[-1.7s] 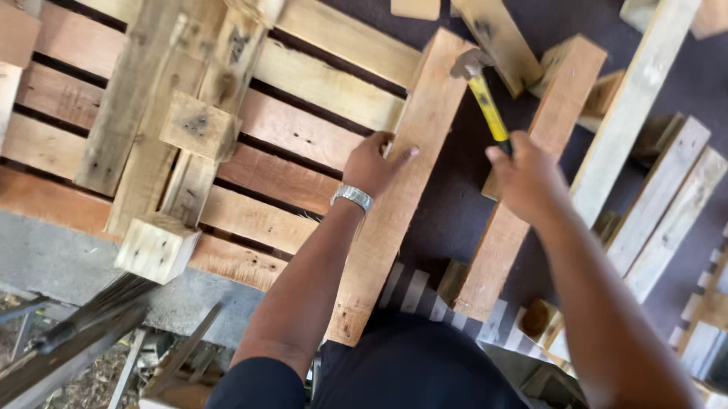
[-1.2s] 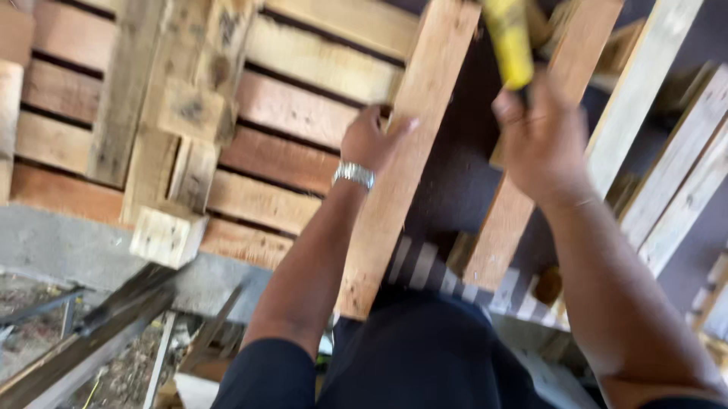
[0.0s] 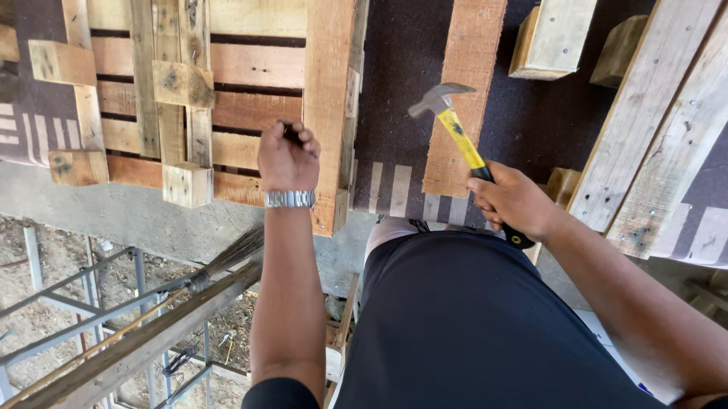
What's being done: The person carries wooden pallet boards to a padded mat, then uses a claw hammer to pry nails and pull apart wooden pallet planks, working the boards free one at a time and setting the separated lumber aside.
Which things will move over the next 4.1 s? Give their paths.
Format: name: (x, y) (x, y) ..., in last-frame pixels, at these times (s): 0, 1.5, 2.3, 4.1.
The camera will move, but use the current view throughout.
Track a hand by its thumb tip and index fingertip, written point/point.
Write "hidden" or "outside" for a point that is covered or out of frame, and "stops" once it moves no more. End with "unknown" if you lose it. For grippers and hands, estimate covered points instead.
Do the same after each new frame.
yellow-handled claw hammer: (464, 148) (388, 70) (395, 53) (394, 80)
left hand: (276, 122)/(284, 125) (338, 65)/(336, 64) (309, 105)/(312, 111) (294, 121)/(279, 103)
right hand: (470, 183)/(471, 188) (394, 106)/(401, 93) (421, 89)/(437, 86) (408, 94)/(426, 90)

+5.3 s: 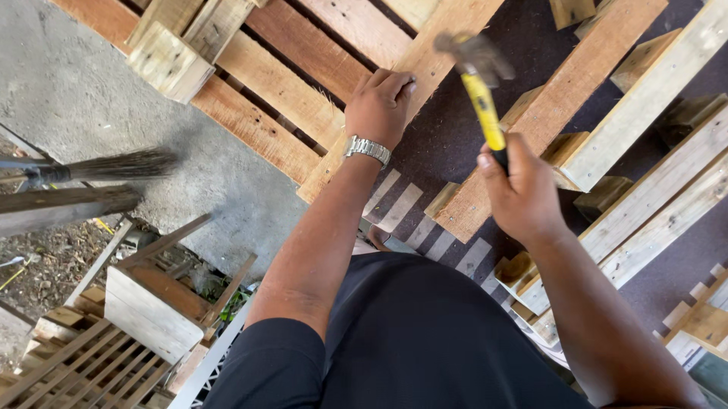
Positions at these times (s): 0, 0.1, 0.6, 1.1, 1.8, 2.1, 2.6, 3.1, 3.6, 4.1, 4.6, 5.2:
yellow-handled claw hammer: (488, 119) (508, 121) (623, 116) (669, 154) (461, 125) (705, 187) (715, 178) (663, 180) (576, 142) (408, 128) (329, 58) (299, 66)
left hand: (411, 83)/(411, 78) (412, 83)/(412, 79) (375, 94)/(369, 65) (357, 108)/(352, 118) (387, 127)/(367, 90) (385, 133)/(365, 97) (384, 130)/(365, 96) (384, 132)/(365, 96) (385, 128)/(365, 93) (188, 240)/(195, 224) (146, 244)/(155, 236) (116, 105)/(105, 82)
right hand: (484, 159)/(489, 158) (489, 154)/(496, 152) (544, 155)/(545, 151) (554, 158)/(564, 136) (461, 154)/(475, 152) (557, 155)/(551, 149) (608, 174)/(602, 153) (575, 178)/(578, 144) (512, 147)/(513, 140) (397, 161)/(401, 154) (309, 108)/(326, 79) (142, 62)/(148, 37)

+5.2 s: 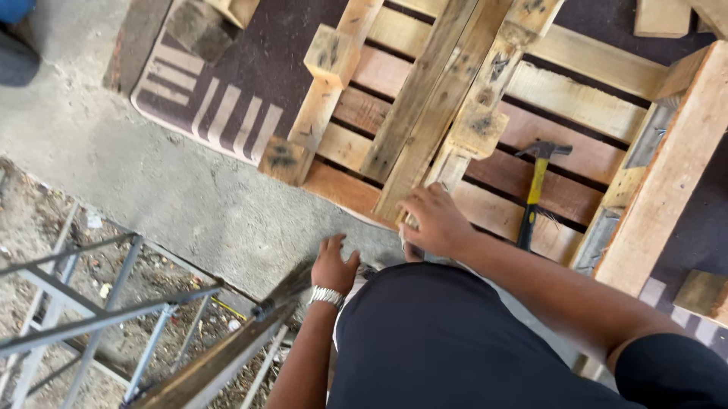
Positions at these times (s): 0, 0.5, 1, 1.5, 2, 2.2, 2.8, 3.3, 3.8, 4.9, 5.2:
greyish-tan wooden plank: (422, 82) (422, 82) (436, 63) (404, 66) (312, 25) (282, 13) (312, 18) (455, 95) (466, 129) (459, 125) (446, 158)
knotty yellow-brown wooden plank: (446, 105) (446, 105) (446, 105) (448, 98) (416, 86) (390, 74) (330, 59) stops
left hand: (358, 255)/(344, 237) (396, 177)/(382, 125) (399, 153)/(379, 129) (359, 128)/(371, 123) (264, 102)/(282, 74) (244, 95)/(256, 57) (276, 131)/(257, 81) (393, 173)/(393, 110) (407, 217)/(417, 187) (390, 237)/(387, 227) (390, 241)/(384, 233)
right hand: (406, 226)/(405, 206) (400, 213)/(412, 204) (375, 192)/(418, 160) (372, 180)/(424, 147) (376, 167)/(389, 145) (351, 157)/(363, 129) (321, 152)/(338, 135) (427, 156)/(446, 130) (447, 188)/(477, 167) (428, 197)/(442, 190) (432, 200)/(445, 188)

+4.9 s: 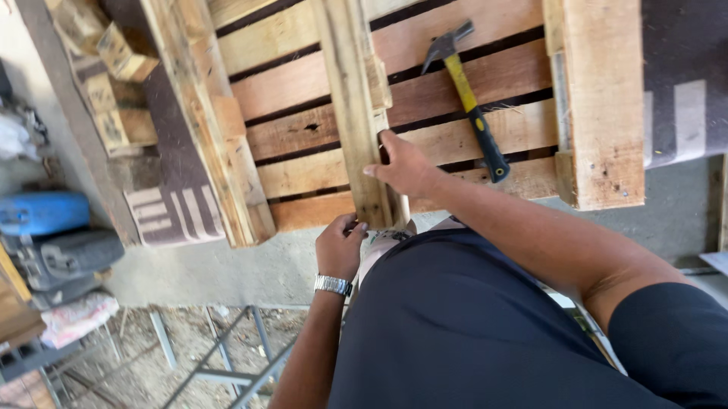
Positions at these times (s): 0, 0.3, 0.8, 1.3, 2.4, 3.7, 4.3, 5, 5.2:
yellow-handled claw hammer: (468, 98) (468, 98) (468, 98) (468, 98) (468, 98) (475, 117) (432, 239) (376, 313) (360, 323)
greyish-tan wooden plank: (348, 80) (338, 129) (308, 164) (276, 176) (269, 167) (271, 202) stops
left hand: (363, 224)/(359, 214) (367, 226)/(361, 221) (372, 226)/(368, 221) (378, 225)/(374, 222) (375, 225)/(374, 222) (328, 219)/(326, 192) (309, 190)/(318, 185) (347, 231)/(353, 231) unknown
right hand: (367, 169)/(380, 149) (372, 168)/(380, 145) (383, 167)/(383, 146) (385, 164)/(382, 142) (383, 164)/(383, 145) (470, 129)/(474, 120) (420, 247)/(427, 243) (370, 313)/(377, 297) (355, 319)/(364, 304)

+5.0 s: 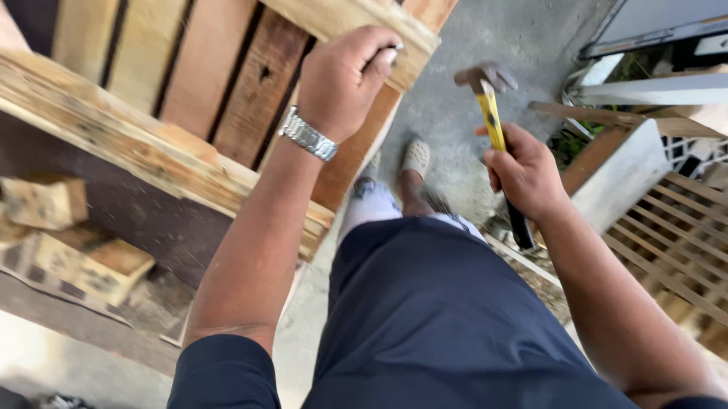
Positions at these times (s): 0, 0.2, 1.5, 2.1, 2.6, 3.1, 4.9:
yellow-handled claw hammer: (497, 139) (494, 167) (457, 148) (458, 137) (475, 169) (467, 173) (459, 123)
right hand: (490, 153)/(479, 137) (483, 177)/(474, 157) (460, 166)/(468, 141) (459, 156)/(461, 151) (463, 189)/(461, 180) (457, 186)/(448, 179) (454, 133)/(449, 132)

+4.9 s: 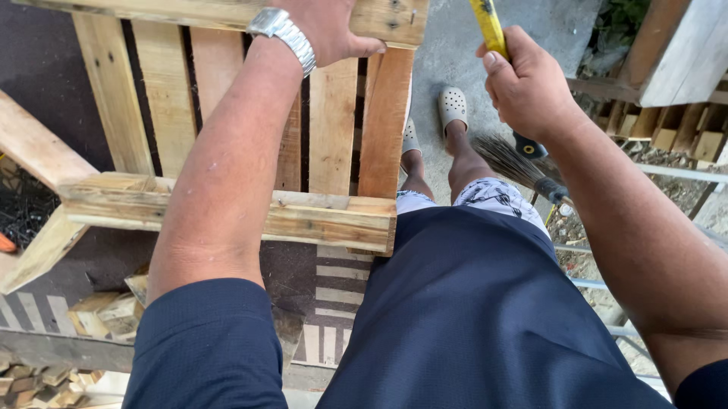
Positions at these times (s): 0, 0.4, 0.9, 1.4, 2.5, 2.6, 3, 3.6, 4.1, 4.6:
yellow-handled claw hammer: (494, 40) (493, 41) (527, 53) (676, 84) (493, 55) outside (514, 26) (641, 61) (529, 87) (500, 61)
right hand: (490, 56)/(483, 58) (488, 59)/(486, 59) (514, 79)/(516, 56) (559, 88)/(549, 71) (490, 79)/(505, 84) (575, 58)/(572, 70) (516, 65)/(537, 69) (542, 68)/(545, 65) (513, 105)/(516, 120) (490, 98)/(506, 103)

